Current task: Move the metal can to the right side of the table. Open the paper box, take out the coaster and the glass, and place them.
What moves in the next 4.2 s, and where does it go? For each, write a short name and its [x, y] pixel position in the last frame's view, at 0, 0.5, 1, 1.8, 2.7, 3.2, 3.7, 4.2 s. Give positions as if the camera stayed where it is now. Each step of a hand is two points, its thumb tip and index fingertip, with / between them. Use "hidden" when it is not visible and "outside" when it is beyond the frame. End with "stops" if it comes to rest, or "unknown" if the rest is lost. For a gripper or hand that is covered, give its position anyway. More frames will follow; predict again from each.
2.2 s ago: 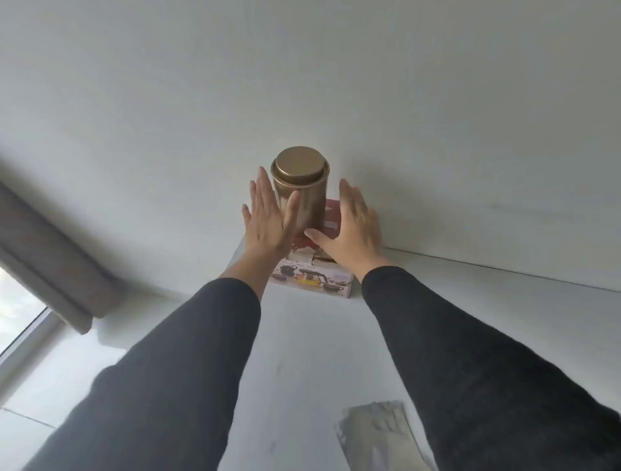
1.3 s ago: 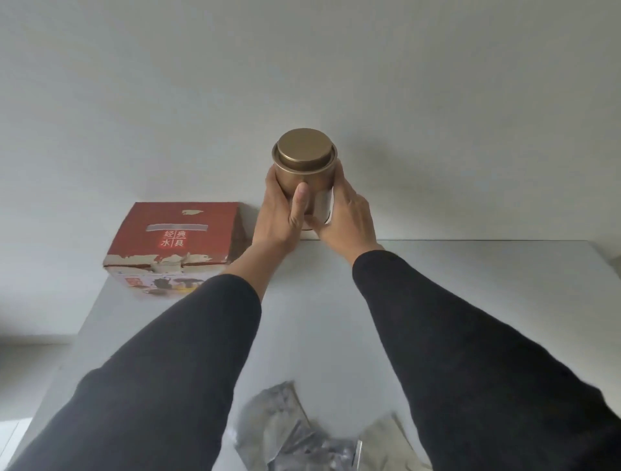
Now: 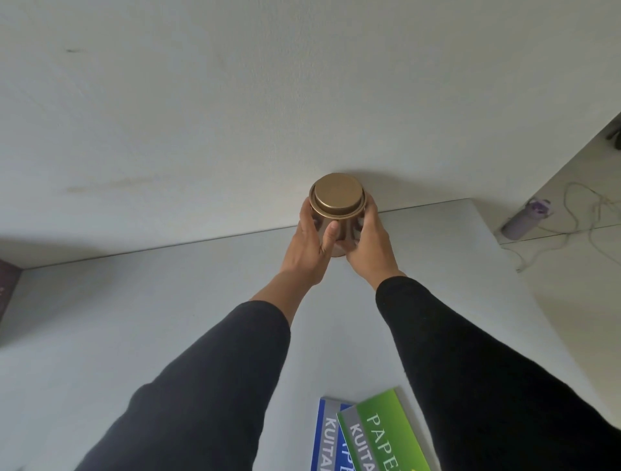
red cardboard box: [8, 284] [8, 284] [8, 284] [8, 284] [3, 316] outside outside outside
left hand: [338, 221]/[314, 193] [330, 225]/[297, 197] [140, 234]/[104, 193] outside outside outside outside outside
right hand: [337, 240]/[358, 190] [334, 254]/[366, 221] [202, 251]/[263, 214] outside outside outside outside outside

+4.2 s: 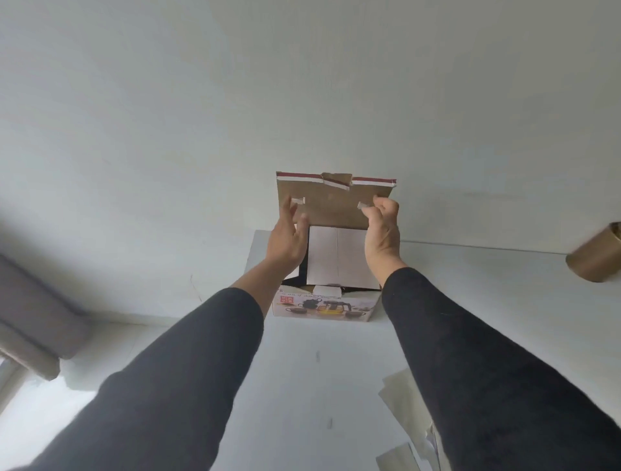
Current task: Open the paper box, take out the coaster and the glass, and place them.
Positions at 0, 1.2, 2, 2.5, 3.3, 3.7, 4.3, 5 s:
round wooden coaster: hidden hidden [354, 256] [349, 254] [347, 253] [349, 247] [455, 231] [544, 259]
round wooden coaster: hidden hidden hidden hidden [317, 286] [319, 278] [379, 225] [477, 263]
left hand: [303, 210]/[291, 193] [267, 258]/[277, 243] [314, 289]/[314, 276] [310, 280]/[318, 273] [309, 284]/[321, 274] [311, 278]/[314, 271] [363, 218]/[353, 225] [466, 258]/[459, 267]
right hand: [365, 204]/[371, 201] [306, 257]/[313, 265] [378, 269]/[387, 251] [342, 275]/[347, 234] [342, 278]/[343, 231] [340, 275]/[346, 222] [436, 261]/[450, 202] [529, 275]/[540, 241]

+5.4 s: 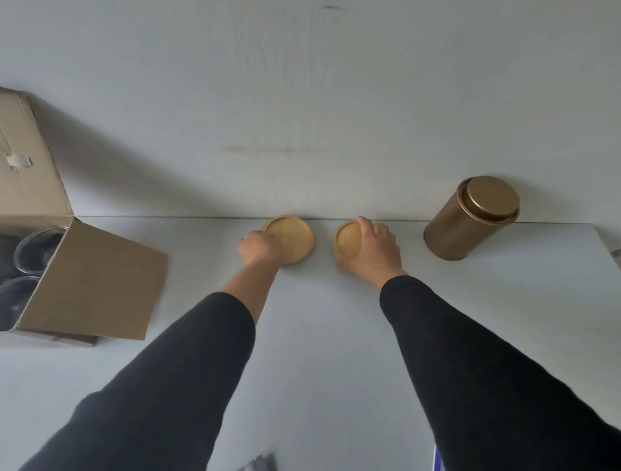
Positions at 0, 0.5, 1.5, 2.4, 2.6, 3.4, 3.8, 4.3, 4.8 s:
glass cup with black handle: [15, 301] [15, 301] [15, 301] [15, 301] [3, 293] outside [186, 300] [358, 294] [361, 285]
left hand: [266, 235]/[263, 242] [312, 252]/[265, 223] [244, 224]/[181, 196] outside outside outside [144, 308]/[117, 252] [292, 310]/[267, 274] [296, 307]/[271, 275]
right hand: [337, 262]/[359, 218] [336, 261]/[362, 216] [296, 232]/[334, 185] outside/[10, 263] outside/[29, 259] outside [133, 313]/[217, 253] [325, 301]/[381, 264] [330, 298]/[379, 255]

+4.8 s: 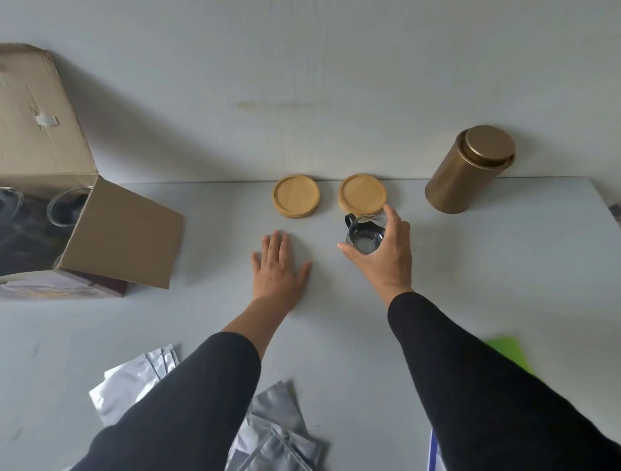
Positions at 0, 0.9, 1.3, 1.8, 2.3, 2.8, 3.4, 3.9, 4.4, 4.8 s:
glass cup with black handle: [69, 207] [69, 207] [71, 207] [43, 172] [261, 222] [300, 237] [293, 233] [299, 235] stops
glass cup with black handle: [60, 258] [60, 258] [60, 258] [60, 258] [60, 258] [60, 258] [60, 258] [60, 258] [55, 239] [51, 224]
left hand: [306, 258]/[282, 231] outside outside outside [197, 224]/[188, 192] [258, 262]/[234, 233] [238, 249]/[228, 224] [19, 181]/[26, 151] outside/[0, 166] outside
right hand: [338, 246]/[384, 206] [21, 229]/[69, 189] [46, 222]/[89, 183] [7, 199]/[48, 142] [223, 239]/[272, 204] [274, 249]/[313, 222] [267, 221]/[307, 192] [53, 200]/[78, 183] [75, 246]/[88, 211] [42, 255]/[60, 214]

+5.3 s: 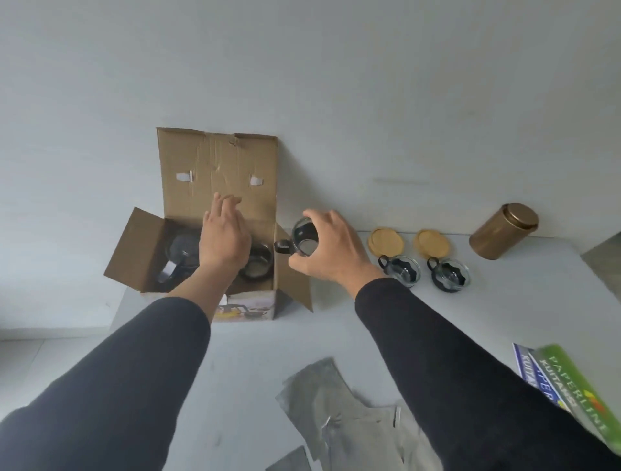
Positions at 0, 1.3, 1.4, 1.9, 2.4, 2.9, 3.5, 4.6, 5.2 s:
glass cup with black handle: [305, 238] [465, 309] stops
glass cup with black handle: [256, 262] [256, 262] [256, 262] [256, 262] [256, 262] [242, 251] [359, 263] [412, 313] [412, 313]
left hand: [235, 209]/[239, 199] [397, 306]/[385, 297] [391, 298]/[384, 289] [252, 236]/[250, 221] [189, 246]/[180, 226] [189, 246]/[180, 227] [297, 246]/[293, 231] [365, 313]/[351, 292] [200, 237]/[202, 225]
right hand: [291, 257]/[304, 214] [452, 312]/[477, 291] [458, 296]/[477, 278] [296, 245]/[306, 230] [242, 268]/[255, 241] [233, 262]/[254, 231] [343, 276]/[367, 250] [410, 303]/[421, 280] [251, 262]/[258, 271]

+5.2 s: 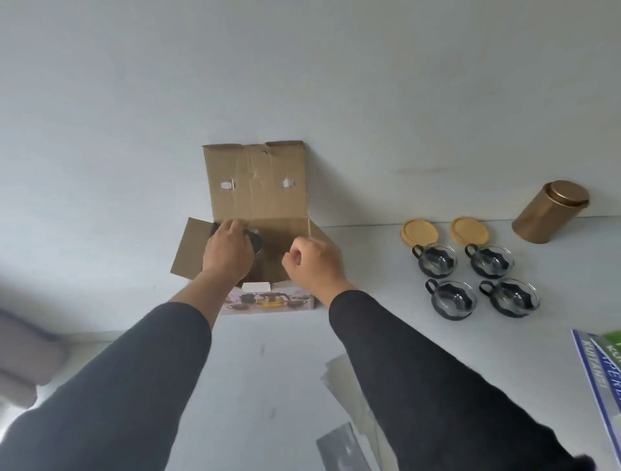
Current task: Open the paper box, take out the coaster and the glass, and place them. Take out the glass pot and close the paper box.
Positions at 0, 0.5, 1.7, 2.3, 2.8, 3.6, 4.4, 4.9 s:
red cardboard box: [262, 251] [268, 252] [264, 256] [251, 251] [251, 251] [251, 251] [261, 253] [240, 249]
glass teapot with black lid: [250, 245] [238, 253] [253, 232] [316, 211] [380, 252] [384, 257] stops
left hand: [244, 233]/[244, 223] [198, 251]/[200, 247] [197, 252]/[198, 245] [287, 244]/[276, 238] [307, 277]/[302, 273] [313, 273]/[303, 269] [222, 285]/[183, 298] [206, 260]/[205, 258]
right hand: [288, 251]/[295, 259] [210, 267]/[224, 279] [231, 225]/[238, 245] [341, 180]/[334, 224] [401, 238]/[391, 262] [403, 253]/[389, 269] [315, 265]/[315, 295] [277, 251]/[274, 253]

